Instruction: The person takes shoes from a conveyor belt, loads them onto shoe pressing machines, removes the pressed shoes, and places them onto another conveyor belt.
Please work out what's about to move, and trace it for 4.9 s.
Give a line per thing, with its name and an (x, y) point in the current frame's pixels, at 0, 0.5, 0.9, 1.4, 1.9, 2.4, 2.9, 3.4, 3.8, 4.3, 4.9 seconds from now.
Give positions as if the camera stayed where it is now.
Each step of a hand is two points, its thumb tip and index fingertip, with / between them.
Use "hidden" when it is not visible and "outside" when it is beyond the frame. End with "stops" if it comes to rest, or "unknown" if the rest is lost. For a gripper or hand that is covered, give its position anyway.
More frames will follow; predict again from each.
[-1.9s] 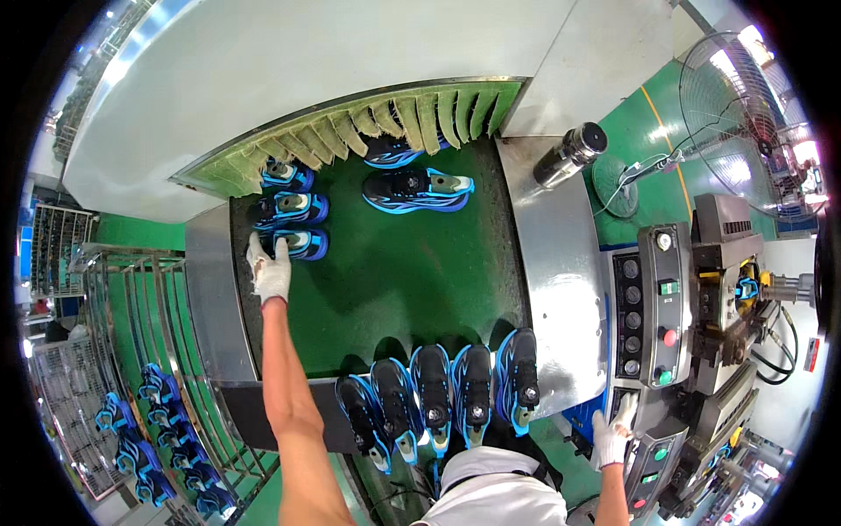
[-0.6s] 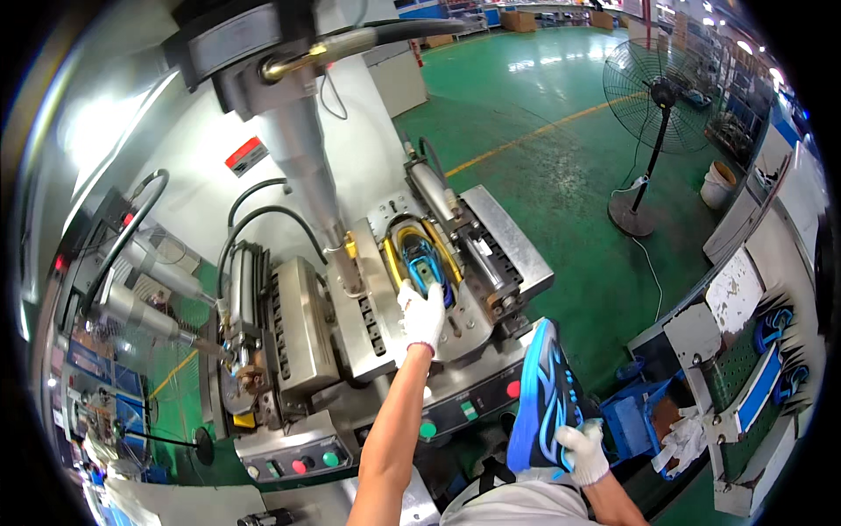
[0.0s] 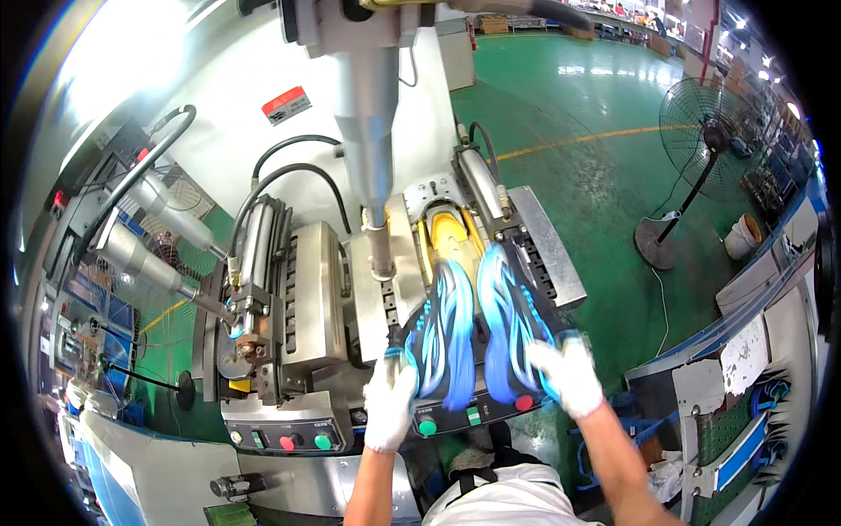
black and blue sneaker: (519, 322) (460, 256) (447, 246) stops
black and blue sneaker: (440, 335) (380, 513) (373, 506) (376, 500) (420, 510) outside (743, 478) (738, 442) stops
black and blue sneaker: hidden hidden outside (394, 509) (406, 493) (587, 467) (729, 399) hidden hidden hidden hidden
black and blue sneaker: outside outside outside outside outside outside outside outside outside outside (356, 518)
left hand: (411, 372)/(403, 351) outside outside (405, 518)/outside (416, 523)/(397, 524) (578, 519)/(553, 481) (737, 423)/(742, 388) (400, 513)/(388, 507) outside outside (311, 515)/(278, 504)
right hand: (531, 352)/(529, 349) (458, 257)/(471, 249) (425, 395)/(410, 356) (414, 512)/(423, 492) (446, 522)/(457, 507) outside/(636, 525) (738, 475)/(747, 480) (568, 475)/(573, 454) (531, 474)/(536, 452) (425, 524)/(429, 502) outside/(392, 496)

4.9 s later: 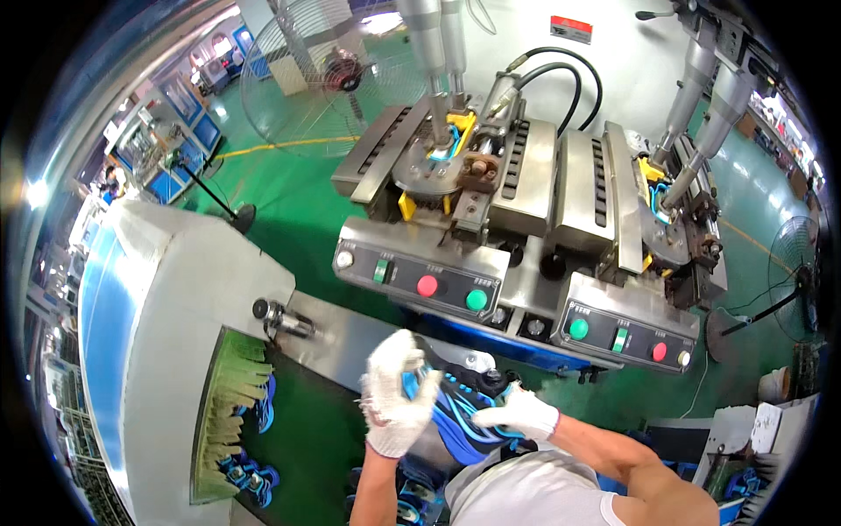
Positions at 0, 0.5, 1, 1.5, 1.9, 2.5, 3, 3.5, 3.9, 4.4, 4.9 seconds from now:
black and blue sneaker: (453, 401) (555, 328) (539, 328) (538, 311) (566, 312) (523, 244) (466, 171) (458, 177) (445, 156) stops
black and blue sneaker: (447, 142) (447, 142) (447, 142) (447, 142) (450, 162) (407, 183) (392, 420) (408, 438) (392, 435) (408, 436) (489, 439)
black and blue sneaker: (392, 470) (392, 470) (392, 470) (392, 470) (392, 470) (392, 470) (392, 470) (392, 470) (384, 471) (385, 474) (399, 440)
left hand: (429, 372)/(411, 340) (462, 331)/(450, 312) (438, 361)/(425, 342) (423, 253)/(413, 227) (453, 181)/(429, 162) (403, 213)/(369, 192) (410, 445)/(383, 446) (431, 443)/(406, 453) (422, 445)/(394, 450) (431, 466)/(398, 470) (426, 457)/(393, 447)
right hand: (475, 426)/(486, 394) (586, 358)/(572, 331) (571, 353)/(562, 334) (560, 343)/(552, 310) (579, 348)/(575, 322) (537, 277)/(534, 266) (456, 170)/(461, 170) (441, 164)/(448, 165) (474, 328)/(458, 290) (423, 459)/(441, 438) (497, 455)/(505, 453)

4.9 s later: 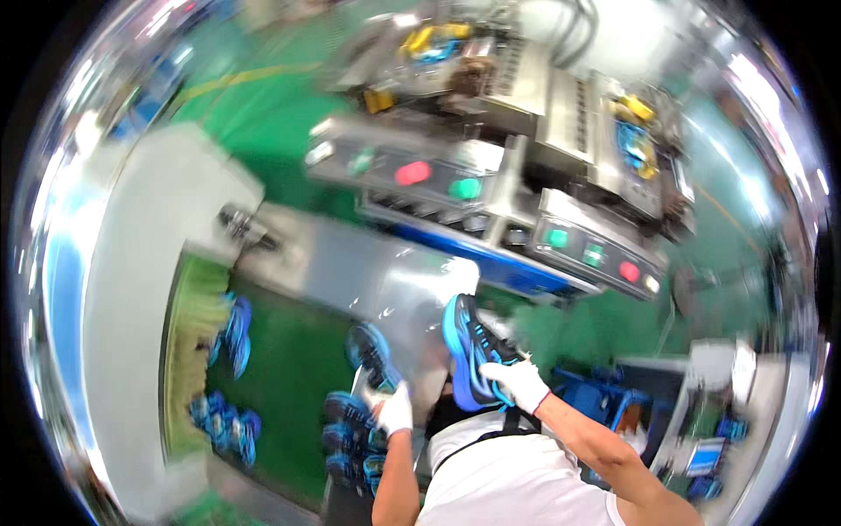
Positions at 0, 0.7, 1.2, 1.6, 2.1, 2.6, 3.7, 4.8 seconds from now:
black and blue sneaker: (632, 142) (632, 142) (632, 142) (632, 142) (632, 142) (632, 142) (632, 142) (485, 280)
black and blue sneaker: (476, 352) (697, 437) (693, 476) (709, 474) stops
black and blue sneaker: (374, 362) (698, 385) (747, 421) (741, 400) stops
black and blue sneaker: (246, 437) (246, 437) (246, 437) (246, 437) (246, 437) (252, 454) (629, 274) (608, 144)
left hand: (404, 384)/(367, 375) (653, 396)/(646, 355) (712, 423)/(724, 395) (509, 339)/(501, 319) (285, 468)/(275, 485) (248, 457)/(241, 457) (608, 174)/(599, 148) (442, 330)/(427, 300)
right hand: (485, 372)/(492, 370) (677, 449)/(675, 447) (697, 473)/(697, 491) (611, 368)/(621, 344) (539, 360)/(542, 338) (436, 341)/(433, 316) (628, 304)/(624, 305) (602, 141)/(608, 146)

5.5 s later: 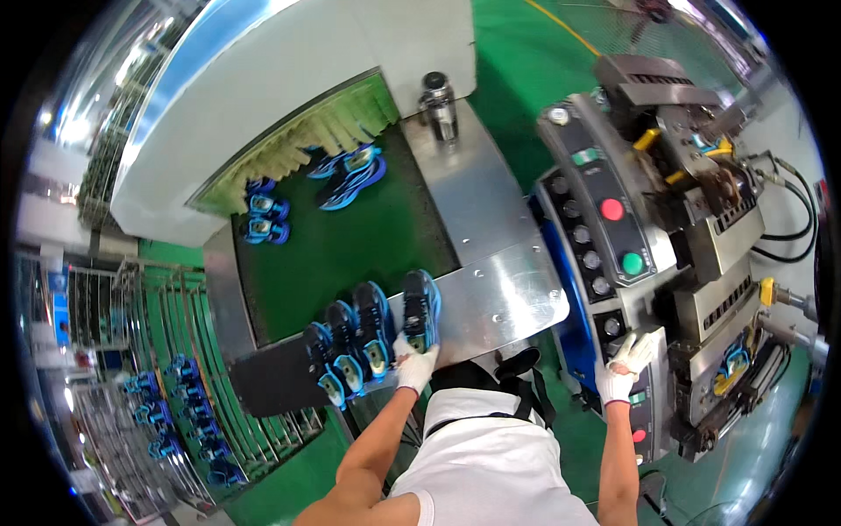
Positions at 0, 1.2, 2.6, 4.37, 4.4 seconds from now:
black and blue sneaker: (420, 313) (551, 416) outside hidden hidden
black and blue sneaker: (373, 326) (539, 371) outside hidden hidden
black and blue sneaker: (265, 231) hidden hidden (275, 253) (272, 257)
left hand: (438, 347)/(401, 336) (494, 399)/(497, 364) outside (258, 251)/(252, 245) (259, 253)/(254, 247)
right hand: (610, 362)/(637, 334) (524, 427)/(517, 437) outside (539, 372)/(544, 372) (532, 353)/(535, 355)

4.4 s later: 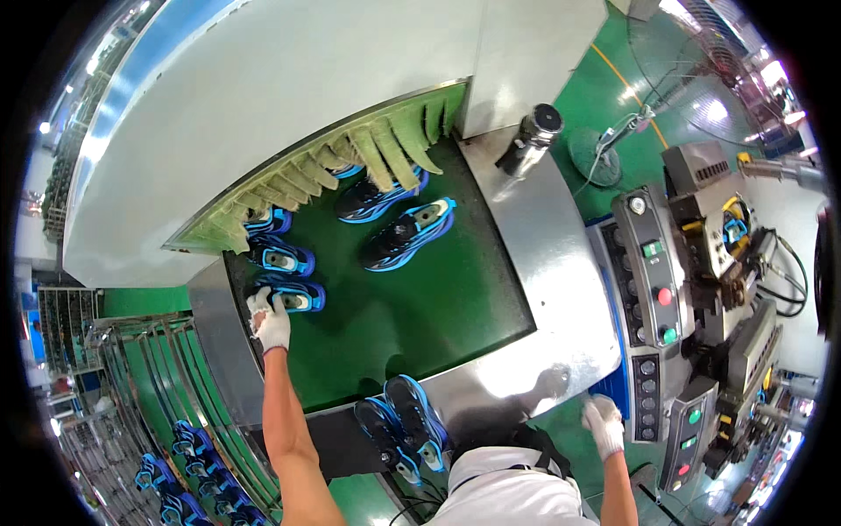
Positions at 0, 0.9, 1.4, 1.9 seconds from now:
black and blue sneaker: (735, 230) (735, 230) (728, 216) (661, 254)
black and blue sneaker: (289, 297) (701, 395) (700, 403) (750, 246)
left hand: (275, 298)/(267, 289) (734, 253)/(740, 227) (731, 220)/(721, 183) (649, 274)/(627, 226)
right hand: (594, 404)/(592, 403) (696, 426)/(692, 418) (699, 430)/(693, 419) (752, 254)/(753, 251)

